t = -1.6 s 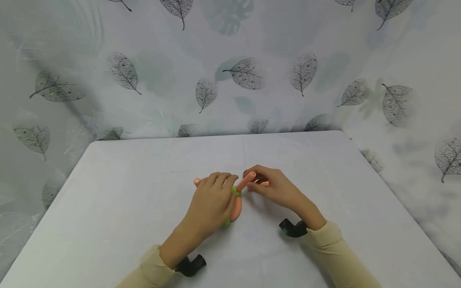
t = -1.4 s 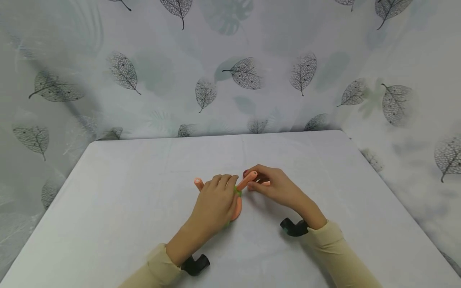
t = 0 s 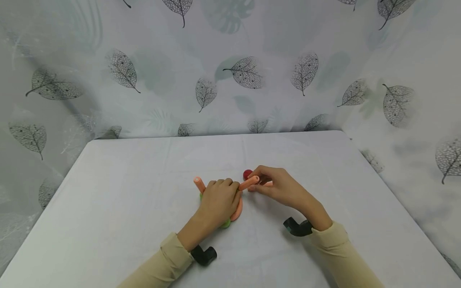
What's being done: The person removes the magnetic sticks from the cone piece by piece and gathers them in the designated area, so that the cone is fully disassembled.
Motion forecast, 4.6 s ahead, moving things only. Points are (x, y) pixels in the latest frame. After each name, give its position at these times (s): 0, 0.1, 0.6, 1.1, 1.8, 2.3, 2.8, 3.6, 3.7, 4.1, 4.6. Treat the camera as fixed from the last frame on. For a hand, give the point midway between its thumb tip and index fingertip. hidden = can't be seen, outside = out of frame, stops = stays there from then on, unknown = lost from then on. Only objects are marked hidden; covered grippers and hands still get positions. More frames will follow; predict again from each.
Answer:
straight peach magnetic stick: (249, 183) (248, 183) (252, 177) (263, 168) (271, 169) (270, 172) stops
straight peach magnetic stick: (200, 185) (200, 185) (200, 185) (200, 185) (200, 186) (201, 186) (208, 182) (219, 184) stops
green magnetic ball: (202, 196) (202, 196) (202, 196) (202, 196) (203, 196) (207, 195) (213, 193) (223, 198) stops
green magnetic ball: hidden hidden hidden hidden hidden (241, 193) (242, 205) (239, 218) (239, 220) (237, 228) (236, 227)
curved peach magnetic stick: hidden hidden hidden hidden hidden (216, 189) (225, 193) (236, 209) stops
curved peach magnetic stick: (238, 210) (238, 211) (237, 211) (237, 211) (241, 210) hidden hidden hidden hidden hidden (218, 236)
left hand: (239, 193) (239, 192) (239, 193) (241, 192) (243, 192) (247, 203) (246, 216) (247, 237) (248, 238) (239, 233) (209, 210)
right hand: (252, 187) (251, 187) (254, 179) (267, 169) (276, 169) (277, 175) (276, 175) (263, 172) (260, 173) (249, 179) (237, 185)

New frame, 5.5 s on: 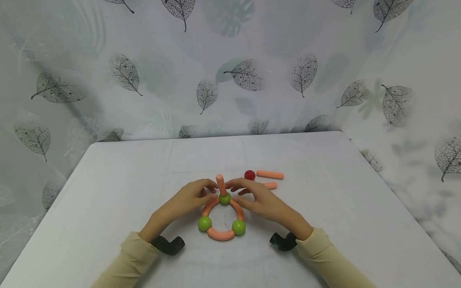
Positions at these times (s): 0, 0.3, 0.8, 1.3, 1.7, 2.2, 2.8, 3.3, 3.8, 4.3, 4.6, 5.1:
straight peach magnetic stick: (221, 185) (221, 185) (222, 185) (225, 187) (227, 190) (226, 195) (228, 193) (242, 181) (257, 168) (279, 158) (285, 160) (289, 167)
green magnetic ball: (238, 227) (238, 227) (238, 227) (239, 229) (239, 229) (239, 229) (240, 228) (242, 224) (246, 217) (249, 209) (249, 205) (249, 205)
green magnetic ball: (205, 224) (205, 224) (205, 224) (205, 224) (206, 224) (206, 224) (206, 224) (208, 227) (214, 230) (224, 230) (228, 230) (230, 231)
curved peach magnetic stick: (238, 210) (238, 210) (238, 210) (239, 212) (240, 213) (241, 215) (240, 213) (239, 206) (237, 202) (236, 197) stops
curved peach magnetic stick: (220, 235) (220, 235) (220, 235) (220, 237) (221, 237) (221, 237) (222, 236) (226, 236) (234, 232) (243, 227) (245, 225) (247, 224)
curved peach magnetic stick: (209, 207) (209, 207) (207, 213) (209, 214) hidden hidden hidden (209, 215) (210, 214) (214, 216) stops
left hand: (219, 195) (222, 197) (226, 198) (228, 200) (228, 198) (229, 198) (228, 197) (227, 197) (224, 196) (222, 197) stops
right hand: (231, 194) (231, 195) (229, 193) (230, 190) (229, 196) (228, 200) (231, 196) (240, 185) (256, 171) (278, 158) (286, 159) (290, 167)

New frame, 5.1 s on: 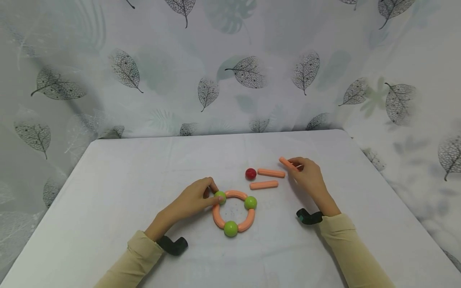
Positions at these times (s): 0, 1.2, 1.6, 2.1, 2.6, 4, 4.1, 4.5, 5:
green magnetic ball: (220, 197) (220, 208) (220, 208) (221, 210) (221, 212) (222, 217) (221, 217) (219, 214) (219, 213)
green magnetic ball: (251, 203) (251, 203) (251, 204) (252, 201) hidden (253, 227) (253, 226) (252, 223) (251, 223)
green magnetic ball: (230, 229) (240, 236) (240, 235) (242, 238) (239, 245) (235, 253) (235, 253) (229, 251) (226, 250)
curved peach magnetic stick: (237, 194) (234, 199) (234, 199) (234, 201) (236, 206) (239, 208) stops
curved peach magnetic stick: (248, 222) (254, 222) (254, 222) (254, 225) (255, 233) (253, 244) (253, 244) (248, 243) (246, 243)
curved peach magnetic stick: (218, 216) (223, 228) (223, 228) (223, 230) (223, 234) (220, 240) (220, 240) (216, 235) (214, 233)
left hand: (223, 197) (221, 198) (224, 206) (225, 210) (226, 212) (227, 217) (227, 217) (224, 214) (220, 210)
right hand: (292, 165) (283, 161) (252, 187) (238, 200) (236, 206) (231, 210) (232, 209) (236, 207) (245, 205)

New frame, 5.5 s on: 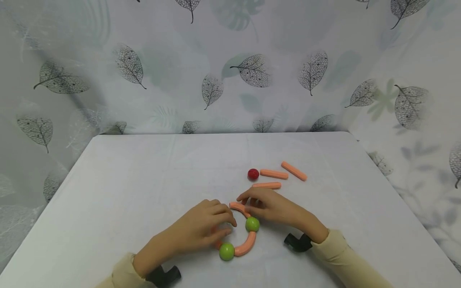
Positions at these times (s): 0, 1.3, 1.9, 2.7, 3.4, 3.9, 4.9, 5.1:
green magnetic ball: (252, 225) (237, 226) (233, 227) (233, 228) (233, 226) (232, 224) (232, 228) (233, 228)
curved peach magnetic stick: (241, 208) (242, 209) (240, 219) (241, 220) (251, 222) (254, 203) (265, 194) (267, 194)
curved peach magnetic stick: (246, 246) (219, 235) stops
curved peach magnetic stick: (217, 238) (211, 200) (211, 199) stops
left hand: (234, 230) (210, 230) (225, 234) stops
right hand: (244, 207) (245, 217) (240, 224) (241, 226) (248, 217) (253, 205) (265, 194) (256, 197)

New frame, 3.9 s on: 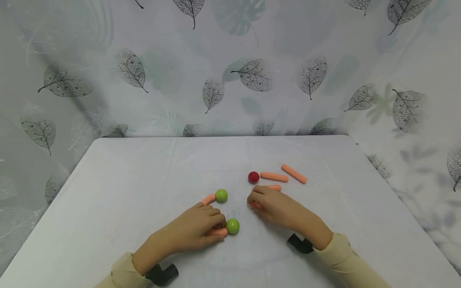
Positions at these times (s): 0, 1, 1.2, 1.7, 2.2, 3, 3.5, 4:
green magnetic ball: (233, 226) (233, 231) (233, 230) (234, 228) (235, 227) (239, 225) (242, 222) (243, 220)
curved peach magnetic stick: (254, 206) (266, 196) (268, 197) (273, 198) stops
right hand: (253, 208) (265, 197) (257, 200) (238, 220) (234, 229) (239, 231) (238, 226) (238, 224)

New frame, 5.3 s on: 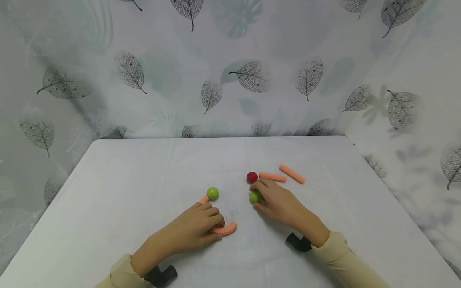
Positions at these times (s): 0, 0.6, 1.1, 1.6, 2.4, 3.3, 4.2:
right hand: (255, 200) (256, 200) (260, 200) (265, 199) (248, 204) (234, 230) (234, 233)

